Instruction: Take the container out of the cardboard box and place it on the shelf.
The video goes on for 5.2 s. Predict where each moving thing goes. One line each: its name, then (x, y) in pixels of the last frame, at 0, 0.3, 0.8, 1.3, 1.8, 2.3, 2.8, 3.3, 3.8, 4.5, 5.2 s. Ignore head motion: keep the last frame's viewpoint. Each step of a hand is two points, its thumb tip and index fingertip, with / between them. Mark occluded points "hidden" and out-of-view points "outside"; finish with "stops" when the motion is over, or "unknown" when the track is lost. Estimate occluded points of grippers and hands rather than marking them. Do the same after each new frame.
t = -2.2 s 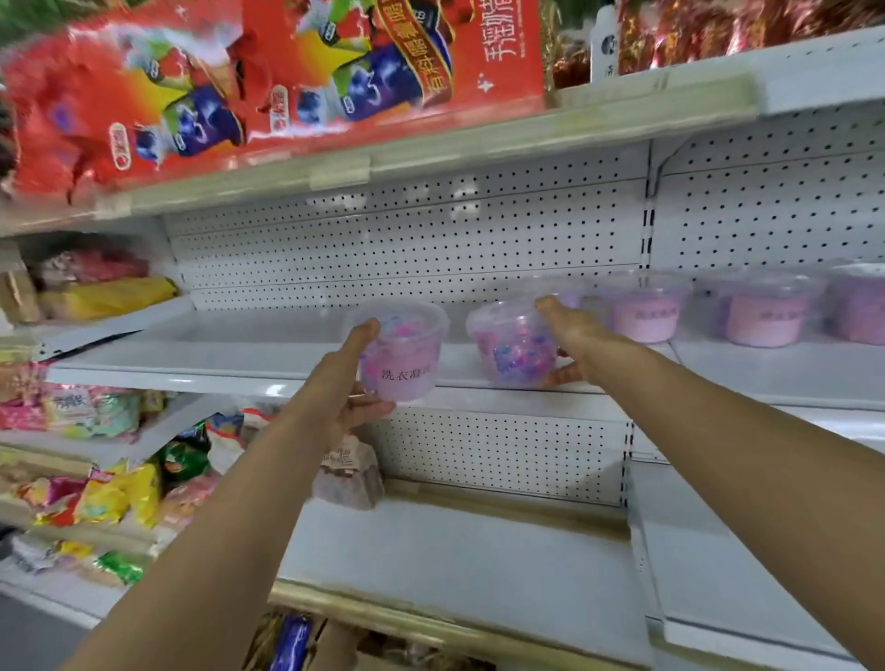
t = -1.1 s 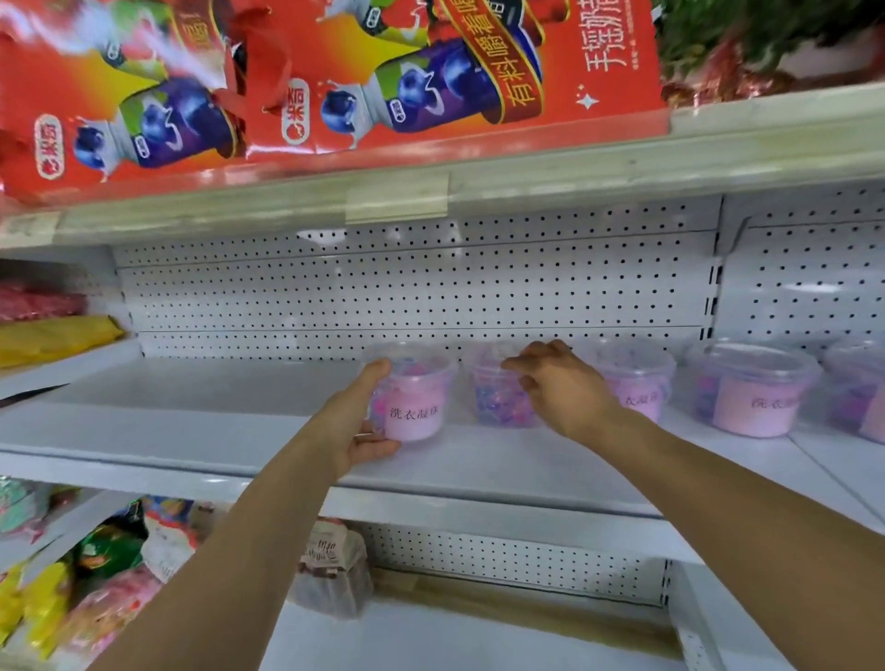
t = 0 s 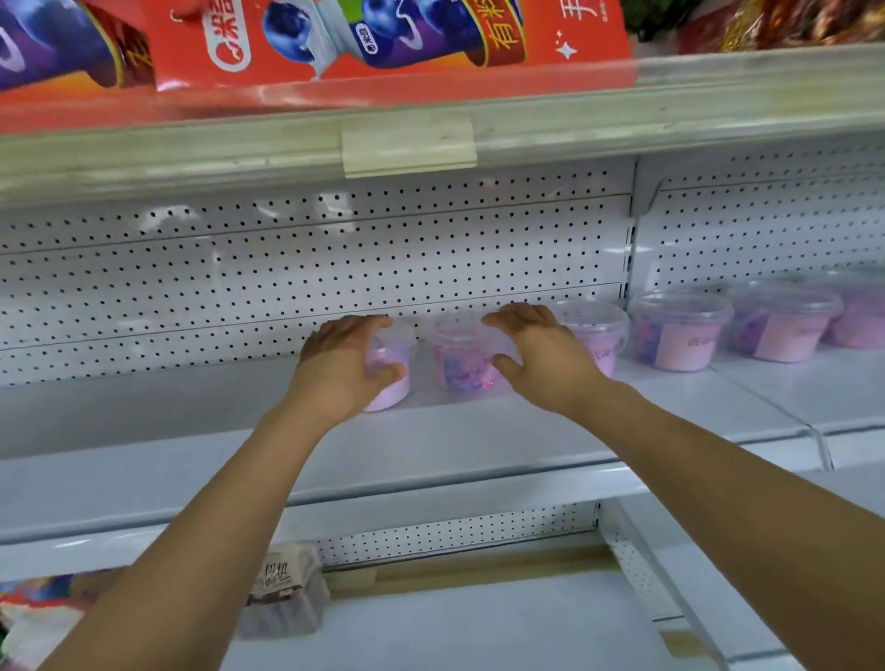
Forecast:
clear tub of pink laundry pods: (466, 354) (498, 352) stops
left hand: (400, 365)/(388, 316) (571, 340)/(540, 277) outside outside outside outside outside outside outside outside outside
right hand: (498, 353)/(484, 314) (681, 359)/(671, 307) outside unknown

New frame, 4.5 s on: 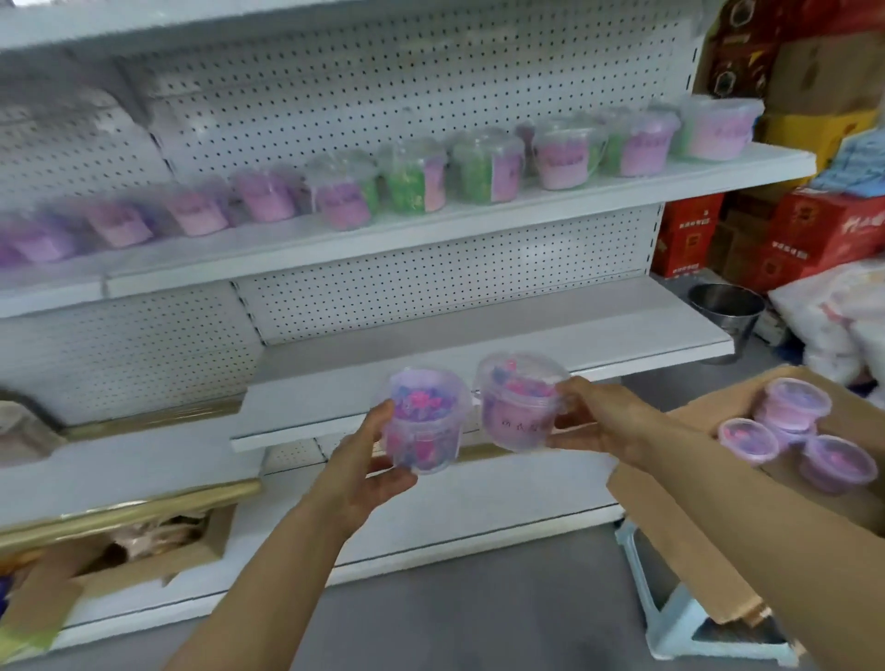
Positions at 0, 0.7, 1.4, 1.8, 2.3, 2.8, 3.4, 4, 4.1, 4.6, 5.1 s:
clear tub of pink laundry pods: (425, 418) (191, 308) (127, 235) (162, 229) stops
clear tub of pink laundry pods: (520, 401) (286, 244) (263, 216) (253, 214) (253, 213) (261, 211) stops
left hand: (399, 409)/(406, 430) (151, 297)/(176, 328) (94, 220)/(116, 248) (112, 197)/(132, 226) (164, 234)/(160, 207) (205, 212)/(191, 167) (652, 275)/(648, 225) (825, 330)/(811, 318) (820, 334)/(806, 328) (819, 379)/(799, 382) (800, 402)/(776, 417)
right hand: (552, 393)/(549, 406) (296, 214)/(306, 241) (259, 190)/(278, 207) (240, 198)/(272, 178) (243, 206)/(238, 190) (301, 201)/(300, 167) (783, 286)/(790, 236) outside outside outside (862, 466)/(872, 480)

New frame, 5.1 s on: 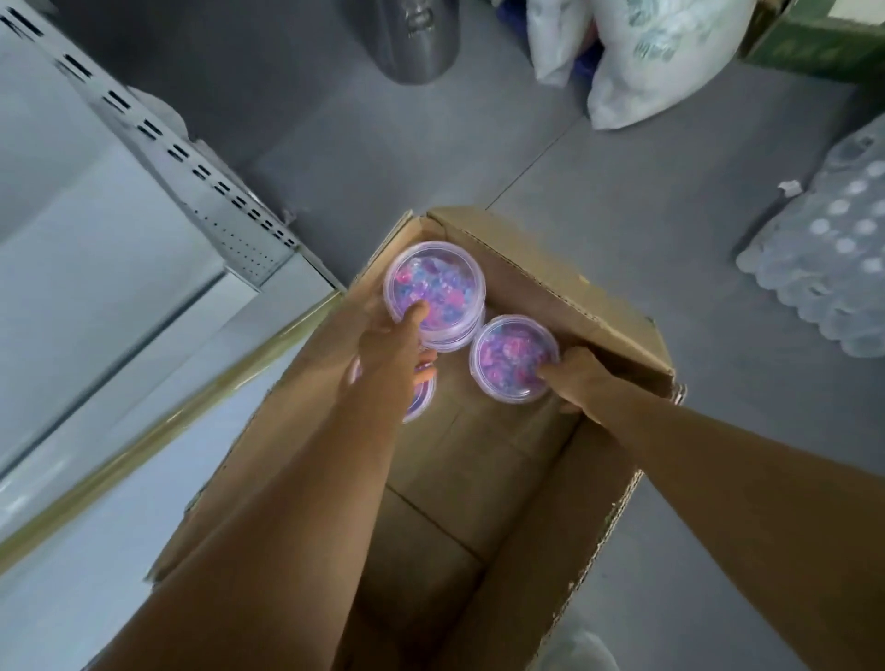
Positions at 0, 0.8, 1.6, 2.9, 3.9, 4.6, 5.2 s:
clear tub of pink laundry pods: (434, 289) (277, 533) hidden hidden hidden hidden hidden
clear tub of pink laundry pods: (514, 358) (458, 448) hidden hidden hidden hidden hidden
left hand: (430, 302)/(413, 325) (252, 550)/(264, 534) unknown
right hand: (535, 365)/(552, 363) (477, 442)/(487, 436) unknown

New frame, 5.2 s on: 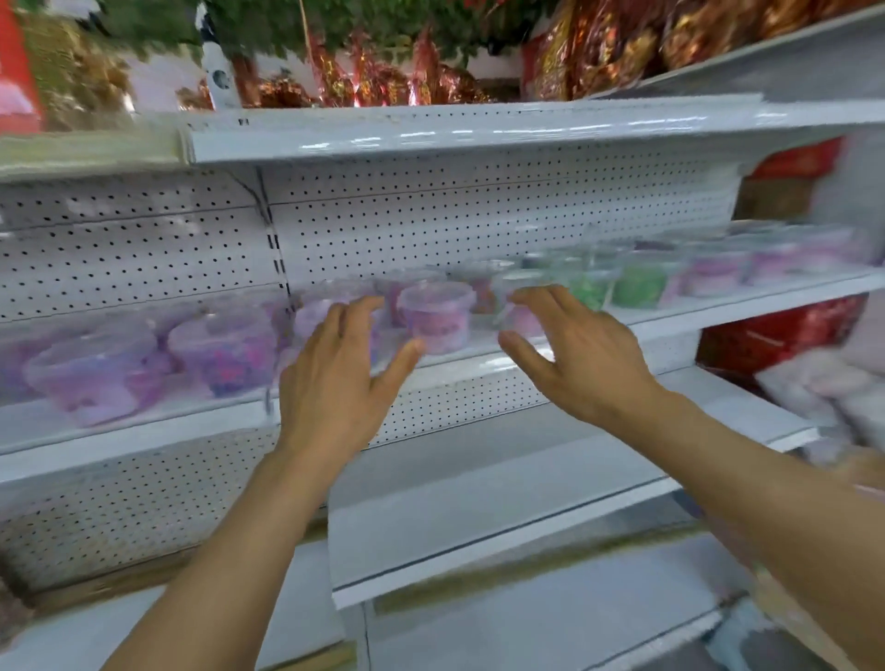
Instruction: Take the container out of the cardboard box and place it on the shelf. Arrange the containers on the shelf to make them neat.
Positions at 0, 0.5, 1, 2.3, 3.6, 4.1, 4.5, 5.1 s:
clear tub of pink laundry pods: (857, 523) (857, 523) (857, 523) (846, 528) outside outside outside outside
clear tub of pink laundry pods: (870, 504) (870, 504) (870, 504) (866, 503) outside (741, 651) (398, 641) outside
left hand: (420, 341)/(384, 300) outside/(872, 404) outside (854, 532)/(843, 538) outside outside outside outside
right hand: (504, 331)/(511, 293) outside outside (882, 509)/outside outside (817, 607)/(796, 629) (460, 601)/(452, 611) (12, 578)/(36, 605)

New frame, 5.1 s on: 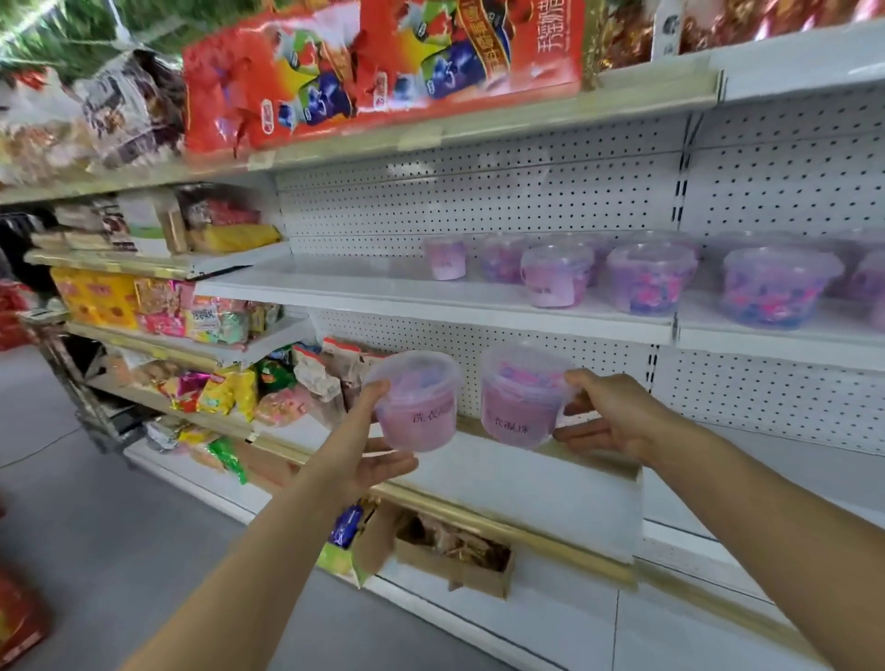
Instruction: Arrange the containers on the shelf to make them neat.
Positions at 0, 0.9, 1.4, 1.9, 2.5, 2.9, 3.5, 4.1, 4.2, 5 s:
clear tub of pink laundry pods: (501, 257) (501, 257) (501, 257) (501, 257) (493, 250) (495, 252) (484, 247) stops
clear tub of pink laundry pods: (416, 401) (410, 276) (429, 277) (425, 283) stops
clear tub of pink laundry pods: (524, 396) (487, 278) (480, 275) stops
left hand: (391, 386)/(397, 415) (385, 255)/(389, 281) (401, 248)/(404, 246) (418, 221)/(423, 223) (449, 240)/(451, 238) (449, 240)/(449, 237) (443, 241)/(448, 239) (441, 242)/(442, 239) (441, 242)/(442, 239) (482, 233)/(489, 232)
right hand: (558, 375)/(557, 397) (492, 258)/(500, 276) (469, 270)/(482, 256) (485, 222)/(483, 231) (480, 242)/(493, 236) (471, 246)/(497, 233) (483, 246)/(480, 237) (483, 251)/(475, 235) (482, 250)/(471, 236) (539, 234)/(572, 231)

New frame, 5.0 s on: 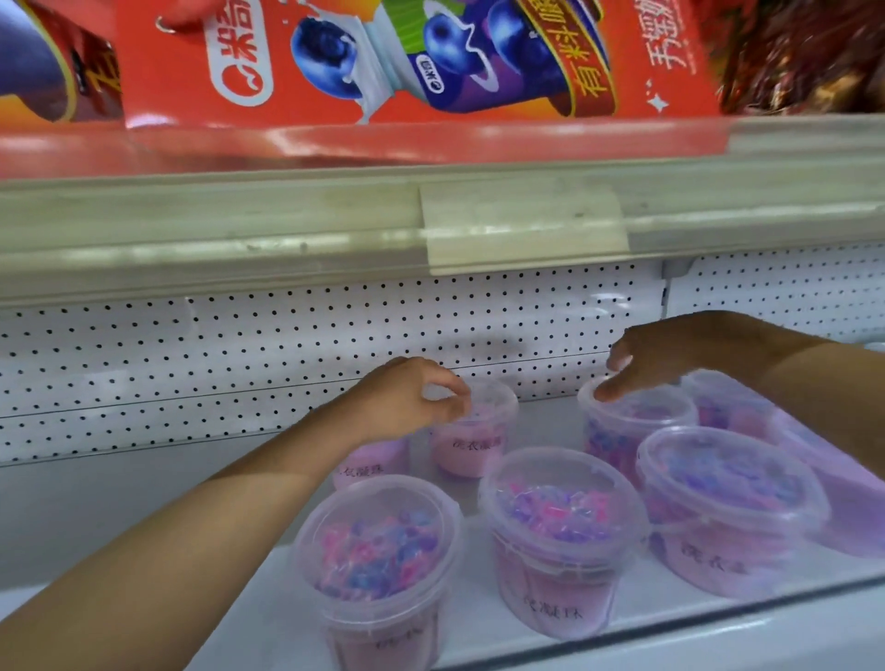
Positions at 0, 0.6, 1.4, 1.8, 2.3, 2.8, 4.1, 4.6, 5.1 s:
clear tub of pink laundry pods: (470, 432) (474, 432) (472, 430) (470, 431) (490, 415) (490, 415) (490, 415) (490, 415) hidden
clear tub of pink laundry pods: (629, 422) (574, 413) (576, 419) (560, 415) (583, 414) (599, 410) (633, 421) stops
clear tub of pink laundry pods: (726, 404) (726, 404) (726, 404) (726, 404) (726, 404) (734, 400) (683, 408) stops
clear tub of pink laundry pods: outside outside outside outside outside outside outside (816, 383) (812, 382)
left hand: (474, 408)/(471, 397) (483, 428)/(485, 409) (484, 426)/(484, 407) (486, 426)/(484, 407) (543, 396)/(537, 385) (579, 420)/(578, 405) (684, 406)/(681, 392) (692, 404)/(685, 390) (697, 395)/(686, 388)
right hand: (589, 399)/(612, 379) (568, 416)/(563, 377) (546, 414)/(544, 378) (569, 423)/(538, 397) (628, 368)/(604, 350) (764, 415)/(715, 379) (882, 402)/(823, 363) (759, 381)/(750, 368) (765, 350)/(738, 354)

